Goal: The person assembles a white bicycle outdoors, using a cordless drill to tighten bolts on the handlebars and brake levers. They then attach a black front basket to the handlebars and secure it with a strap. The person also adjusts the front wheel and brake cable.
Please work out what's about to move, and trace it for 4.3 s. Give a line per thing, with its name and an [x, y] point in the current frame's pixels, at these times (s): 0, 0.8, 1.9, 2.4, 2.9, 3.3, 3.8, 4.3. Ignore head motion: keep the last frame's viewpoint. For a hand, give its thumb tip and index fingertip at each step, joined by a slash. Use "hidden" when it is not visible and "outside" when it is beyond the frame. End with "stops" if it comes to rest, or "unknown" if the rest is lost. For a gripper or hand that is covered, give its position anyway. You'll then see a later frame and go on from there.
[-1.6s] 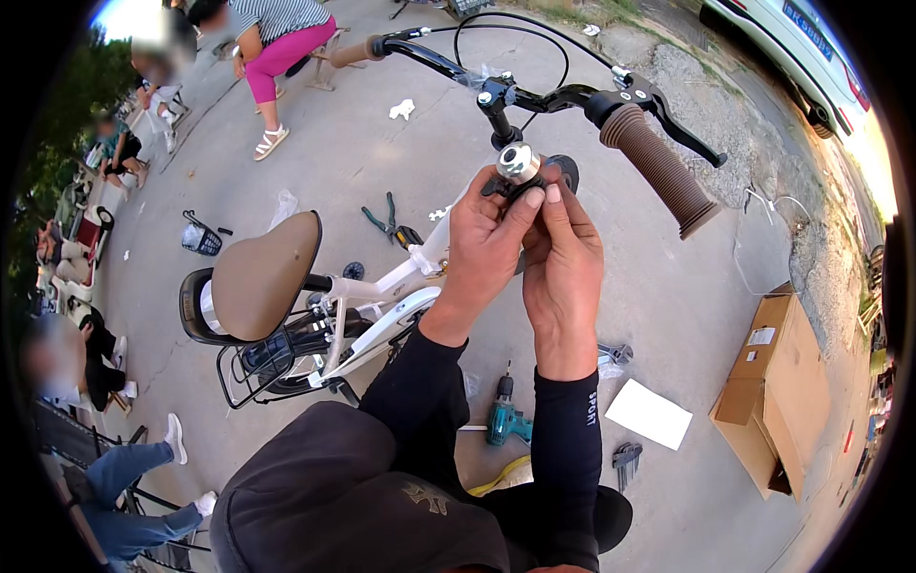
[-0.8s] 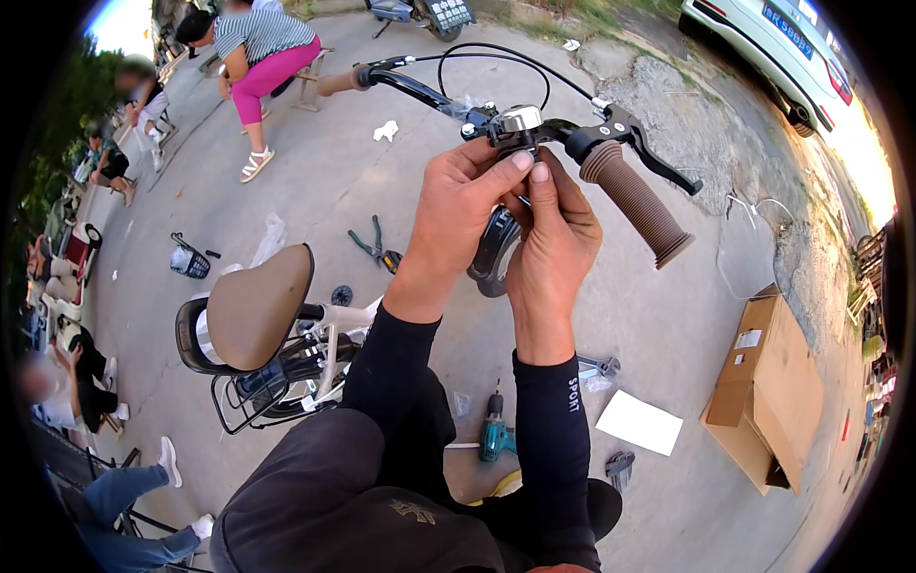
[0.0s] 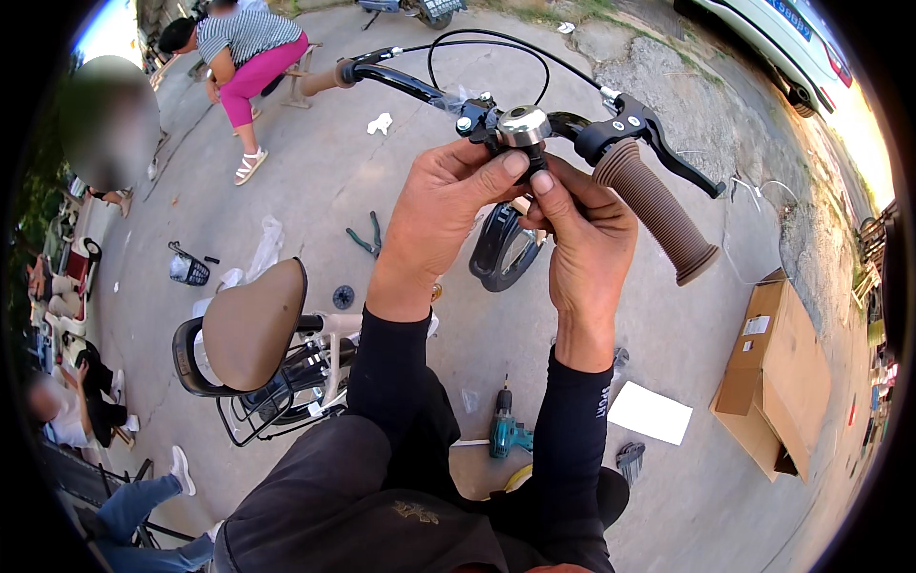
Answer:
silver bicycle bell: [522, 127] [540, 90] [559, 91] [551, 93] [548, 88] [550, 93] [547, 84] [552, 85]
left hand: [514, 157]/[529, 144] [546, 111]/[544, 105] [567, 109]/[584, 118] [560, 105]/[583, 112] [558, 89]/[587, 104] [570, 109]/[582, 124] [565, 105]/[580, 117] [563, 98]/[564, 61]
right hand: [541, 173]/[543, 157] [564, 156]/[557, 158] [590, 157]/[583, 127] [581, 163]/[587, 148] [575, 163]/[584, 146] [583, 151]/[576, 131] [585, 156]/[567, 130] [584, 145]/[577, 129]

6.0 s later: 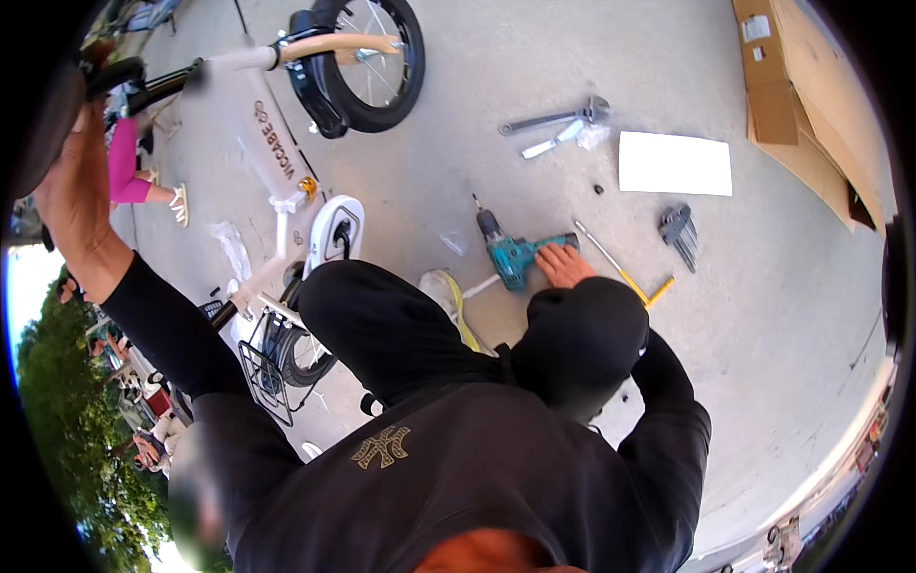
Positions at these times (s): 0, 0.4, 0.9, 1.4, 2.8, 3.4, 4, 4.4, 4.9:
teal cordless drill: [512, 255] [512, 242] [386, 31] [313, 136] [290, 160] [290, 158] [286, 156] stops
white bicycle: [279, 172] [237, 176] [259, 148] [242, 158] [232, 152] [234, 145] [234, 149] [235, 148] [230, 71]
right hand: [547, 275]/[539, 255] [537, 257]/[527, 227] [332, 37]/[312, 32] [284, 152]/[260, 151] [255, 184]/[232, 171] [254, 163]/[232, 170] [250, 160]/[230, 168] [251, 158]/[230, 167] [254, 150]/[232, 161]

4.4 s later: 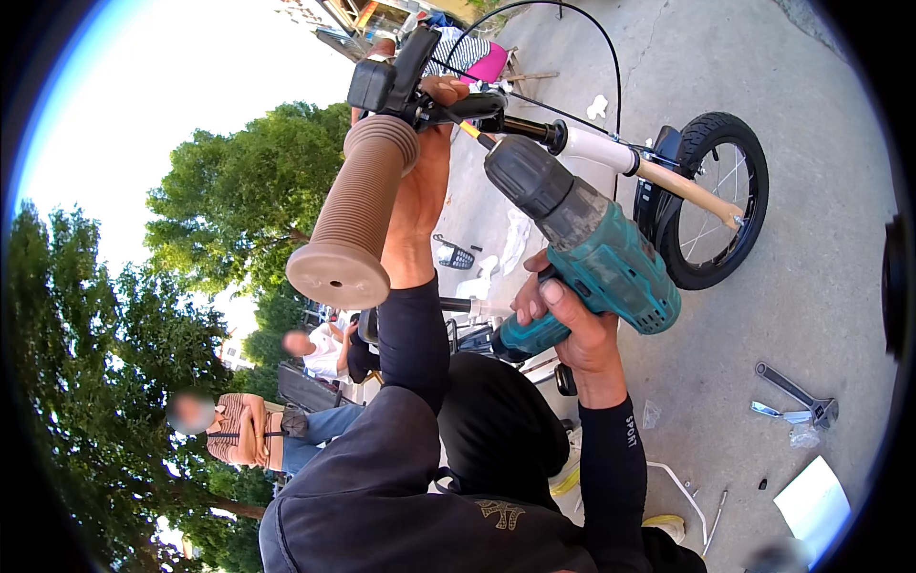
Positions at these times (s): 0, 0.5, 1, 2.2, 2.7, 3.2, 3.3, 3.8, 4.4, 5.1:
silver bicycle bell: hidden hidden hidden [367, 71] [368, 71] [370, 72] [370, 71] [373, 68] [411, 74] [424, 70]
teal cordless drill: [594, 259] [598, 256] [597, 260] [600, 255] [600, 254] [601, 252] [600, 252] [604, 251] [627, 249] [649, 288]
white bicycle: [548, 251] [583, 175] [589, 172] [590, 173] [592, 172] [592, 170] [592, 170] [594, 170] [475, 313] [439, 267]
left hand: [338, 118]/[393, 54] [332, 115]/[395, 56] [355, 112]/[390, 47] [371, 114]/[387, 51] [382, 109]/[386, 49] [390, 112]/[389, 49] [389, 113]/[389, 49] [372, 104]/[391, 49] [405, 103]/[423, 51] [423, 149]/[443, 34]
right hand: [549, 282]/[536, 261] [555, 279]/[539, 259] [539, 281]/[542, 260] [542, 281]/[544, 264] [544, 279]/[545, 266] [544, 279]/[545, 265] [544, 278]/[545, 265] [543, 277]/[546, 263] [573, 274]/[573, 252] [630, 278]/[622, 251]

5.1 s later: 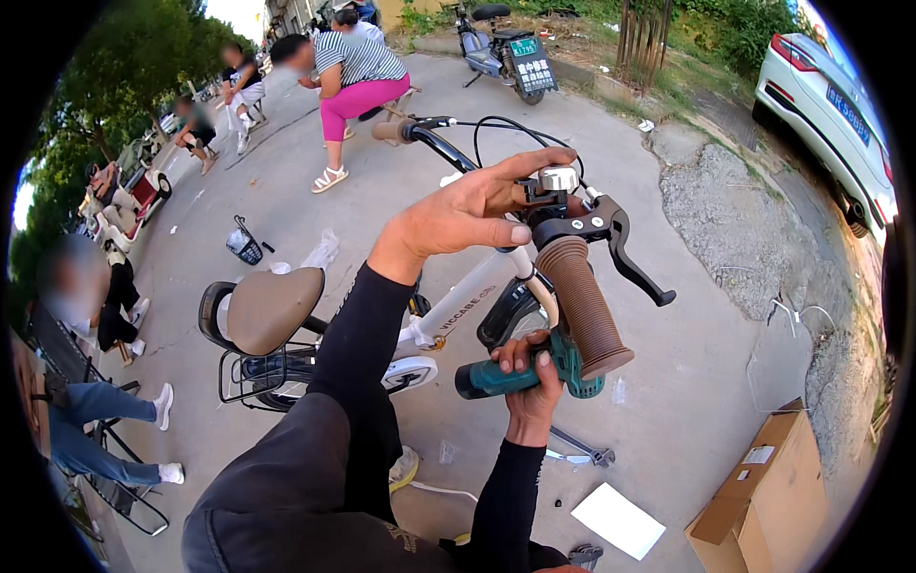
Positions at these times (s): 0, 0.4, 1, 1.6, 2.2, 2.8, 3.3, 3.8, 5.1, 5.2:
silver bicycle bell: [557, 182] [555, 182] [546, 181] [544, 171] [565, 174] [557, 172] [561, 169] [564, 180] [551, 164] [551, 164]
teal cordless drill: [551, 365] [567, 367] [567, 365] [649, 459] [674, 397] [682, 391] [681, 387] [674, 390] [558, 356] [545, 348]
white bicycle: [447, 315] [436, 282] [439, 269] [446, 287] [421, 312] [420, 316] [418, 323] [427, 335] [506, 345] [508, 331]
left hand: [532, 239]/[569, 162] [540, 241]/[580, 164] [539, 263]/[573, 159] [555, 195]/[570, 162] [568, 196]/[561, 182] [567, 188]/[565, 173] [570, 189]/[568, 177] [576, 166]/[580, 155] [522, 239]/[521, 173] [521, 239]/[512, 171]
right hand: [543, 357]/[531, 337] [561, 366]/[548, 348] [570, 365]/[555, 346] [642, 475]/[650, 437] [613, 379]/[651, 328] [616, 342]/[656, 306] [616, 332]/[657, 298] [616, 334]/[654, 295] [527, 370]/[519, 345] [512, 363]/[507, 340]

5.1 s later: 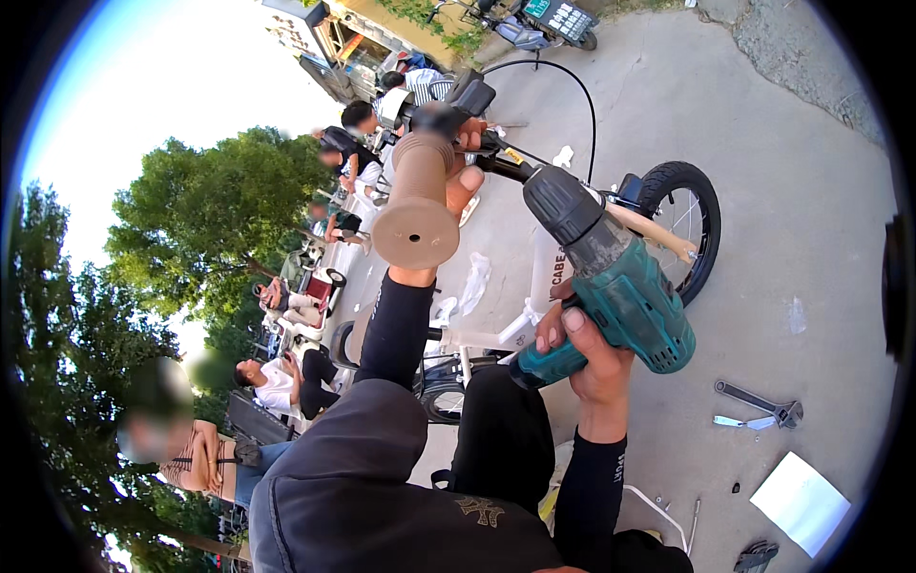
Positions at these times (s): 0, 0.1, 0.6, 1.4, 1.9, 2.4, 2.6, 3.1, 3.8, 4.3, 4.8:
silver bicycle bell: [394, 107] [394, 107] [394, 107] [394, 107] [394, 107] [394, 107] [394, 107] [407, 130] [422, 124] [423, 125] [416, 121]
teal cordless drill: [615, 286] [601, 281] [575, 273] [541, 278] [545, 276] [568, 259] [573, 252] [596, 243] [587, 260] stops
white bicycle: [544, 294] [542, 277] [575, 212] [581, 204] [578, 202] [577, 192] [574, 193] [516, 239] [453, 309] [453, 316] [515, 251]
left hand: [480, 176]/[455, 121] [478, 177]/[447, 125] [475, 181]/[438, 117] [449, 201]/[426, 131] [436, 185]/[427, 131] [433, 179]/[432, 133] [397, 221]/[419, 123] [391, 159]/[402, 107] [407, 141]/[433, 94] [407, 141]/[429, 99] [398, 136]/[417, 93]
right hand: [567, 315]/[561, 288] [550, 312]/[547, 288] [533, 301]/[531, 272] [513, 314]/[505, 286] [517, 309]/[510, 272] [552, 292]/[545, 263] [546, 289]/[541, 262] [568, 281]/[559, 258] [558, 287]/[554, 269] [550, 288]/[551, 279] [547, 289]/[545, 281]

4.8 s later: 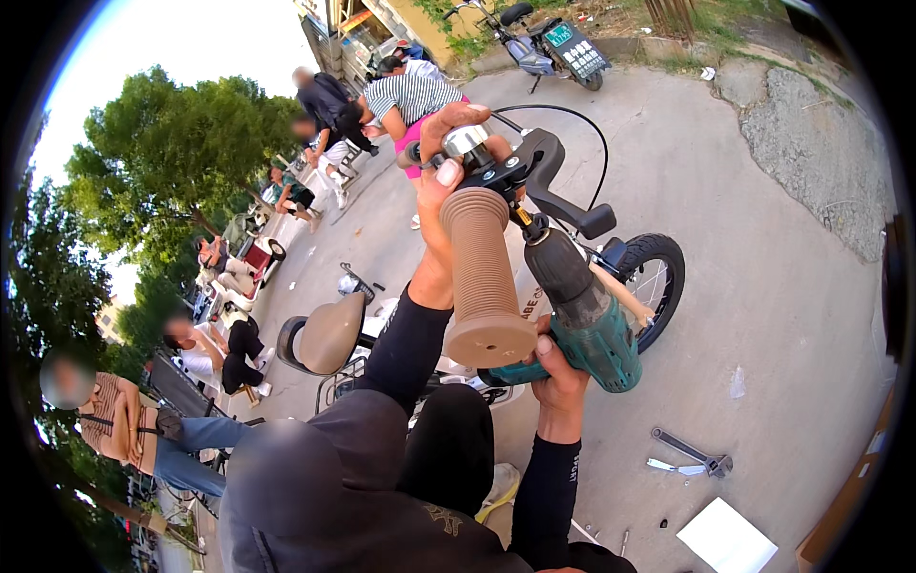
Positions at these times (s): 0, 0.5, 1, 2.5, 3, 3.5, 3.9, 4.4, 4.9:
silver bicycle bell: [465, 143] [462, 149] [467, 145] [500, 123] hidden hidden hidden hidden hidden
teal cordless drill: [587, 327] [582, 332] [581, 336] [630, 468] [701, 486] [593, 462] [579, 495] stops
white bicycle: [530, 304] [525, 315] [462, 358] [471, 359] [489, 364] [487, 370] [491, 374] [510, 374] [517, 362]
left hand: [447, 156]/[469, 111] [445, 158]/[467, 116] [447, 155]/[471, 113] [439, 156]/[520, 150] [413, 144]/[489, 130] [411, 134]/[499, 130] [411, 135]/[499, 131] [418, 146]/[486, 127] [424, 131]/[499, 129]
right hand: [540, 339]/[536, 328] [534, 340]/[532, 324] [535, 340]/[534, 324] [630, 413]/[636, 388] [699, 439]/[703, 430] [590, 480]/[610, 462] [614, 464]/[635, 454] [625, 438]/[642, 432] [620, 430]/[636, 423]

